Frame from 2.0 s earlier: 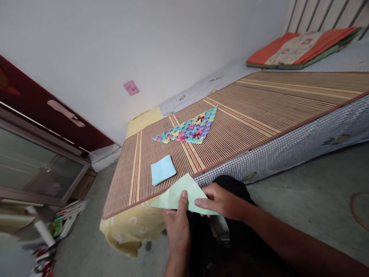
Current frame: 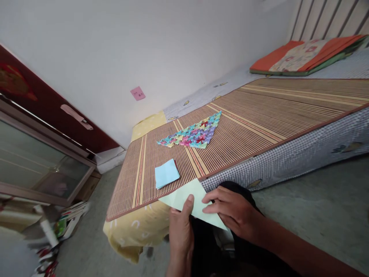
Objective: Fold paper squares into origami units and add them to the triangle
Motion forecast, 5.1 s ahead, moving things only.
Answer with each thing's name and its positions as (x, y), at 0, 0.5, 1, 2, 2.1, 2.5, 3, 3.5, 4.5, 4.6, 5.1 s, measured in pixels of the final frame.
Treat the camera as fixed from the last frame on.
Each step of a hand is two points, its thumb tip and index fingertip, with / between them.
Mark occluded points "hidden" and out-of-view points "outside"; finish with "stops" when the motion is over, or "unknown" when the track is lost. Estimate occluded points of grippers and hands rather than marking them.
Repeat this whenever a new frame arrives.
light green origami paper: (194, 201) (193, 197) (197, 198) (198, 202) (198, 203) (199, 203) (204, 205) (212, 185) (194, 194) (189, 193) (200, 198)
left hand: (193, 194)/(192, 189) (202, 196)/(202, 196) (203, 198)/(202, 193) (208, 198)/(207, 198) (208, 198)/(205, 196) (209, 198)/(204, 192) (213, 203)/(211, 202) (200, 199)/(201, 207) (199, 196)/(197, 202) (197, 195)/(194, 201) (205, 201)/(205, 201)
right hand: (215, 209)/(203, 214) (207, 194)/(222, 204) (209, 193)/(221, 201) (213, 196)/(223, 206) (213, 195)/(224, 205) (213, 196)/(224, 206) (211, 202)/(221, 203) (219, 184)/(226, 189) (210, 207)/(220, 218) (214, 203)/(220, 211) (214, 193)/(220, 200)

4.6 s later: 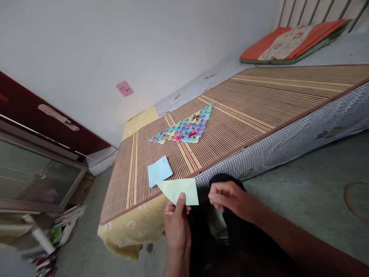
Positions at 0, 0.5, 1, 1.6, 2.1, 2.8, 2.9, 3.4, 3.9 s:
light green origami paper: (180, 191) (192, 195) (193, 194) (192, 195) (193, 196) stops
left hand: (188, 193)/(186, 198) (197, 198)/(197, 197) (197, 197)/(198, 204) (195, 198)/(197, 209) (198, 200)/(200, 208) (201, 196)/(197, 190) stops
right hand: (205, 199)/(212, 206) (205, 189)/(212, 196) (209, 194)/(208, 185) (209, 190)/(213, 192) (209, 188)/(214, 193) (209, 192)/(209, 183) (208, 192)/(208, 183) (204, 194)/(209, 194) (204, 190)/(214, 199)

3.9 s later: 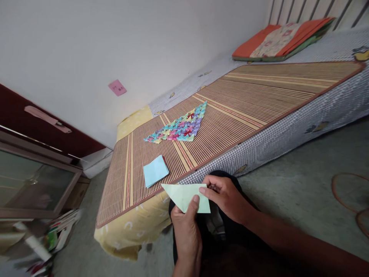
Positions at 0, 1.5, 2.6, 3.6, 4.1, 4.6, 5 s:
light green origami paper: (190, 196) (196, 193) (206, 229) (206, 211) (202, 204) (206, 207) (207, 209)
left hand: (197, 194)/(193, 188) (192, 197)/(192, 200) (209, 211)/(210, 212) (199, 195)/(202, 197) (202, 199)/(205, 203) (207, 202)/(210, 204) (209, 204)/(210, 202)
right hand: (199, 189)/(208, 196) (206, 190)/(215, 196) (211, 214)/(203, 214) (217, 209)/(206, 210) (213, 201)/(222, 211) (210, 198)/(219, 205) (211, 200)/(220, 205)

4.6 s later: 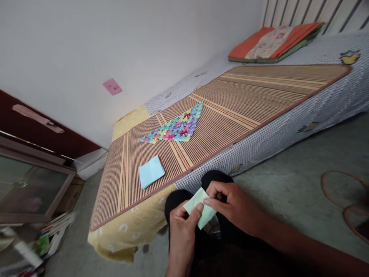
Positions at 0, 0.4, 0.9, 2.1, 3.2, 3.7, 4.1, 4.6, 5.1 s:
light green origami paper: (201, 208) (202, 210) (203, 210) (201, 209) (203, 209) (206, 213) (200, 208) (195, 202) (196, 201)
left hand: (202, 203)/(205, 204) (204, 205)/(206, 203) (204, 204)/(206, 201) (202, 201)/(205, 198) (204, 204)/(207, 210) (206, 206)/(207, 215) (201, 200)/(199, 205) (196, 195)/(196, 197) (196, 193)/(195, 199)
right hand: (205, 198)/(213, 206) (206, 200)/(215, 205) (206, 199)/(215, 203) (205, 197)/(211, 199) (206, 195)/(213, 201) (200, 197)/(212, 204) (198, 198)/(209, 201) (195, 200)/(207, 208) (197, 211)/(203, 219)

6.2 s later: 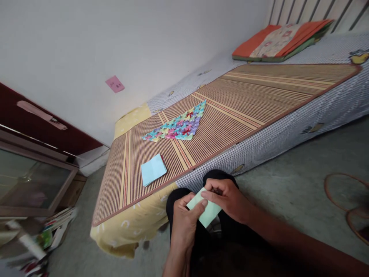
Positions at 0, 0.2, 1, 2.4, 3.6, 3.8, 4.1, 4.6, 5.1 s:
light green origami paper: (205, 207) (204, 196) (203, 196) (201, 193) (193, 189) stops
left hand: (208, 200)/(206, 205) (208, 201)/(209, 208) (210, 199)/(207, 195) (209, 194)/(209, 191) (191, 197)/(192, 190) (192, 194)/(190, 195) (196, 191)/(195, 190) (197, 191)/(193, 182) (198, 190)/(193, 182)
right hand: (201, 193)/(209, 200) (202, 184)/(210, 193) (202, 184)/(210, 192) (205, 184)/(207, 189) (204, 198)/(202, 201) (203, 199)/(201, 202) (203, 200)/(200, 201) stops

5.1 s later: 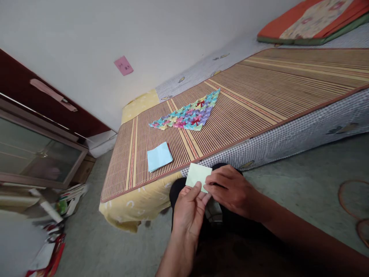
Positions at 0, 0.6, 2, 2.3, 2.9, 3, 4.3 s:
light green origami paper: (199, 178) (196, 176) (202, 179) (206, 179) (206, 181) (204, 181) (198, 186)
left hand: (205, 181)/(199, 173) (203, 179)/(197, 179) (207, 183)/(201, 172) (205, 183)/(204, 177) (192, 182)/(197, 188) (197, 185)/(196, 188) (199, 184)/(200, 186)
right hand: (210, 191)/(205, 191) (210, 192)/(202, 192) (200, 184)/(202, 186) (200, 182)/(201, 180) (199, 185)/(201, 181) (198, 184)/(200, 183) (207, 180)/(216, 190)

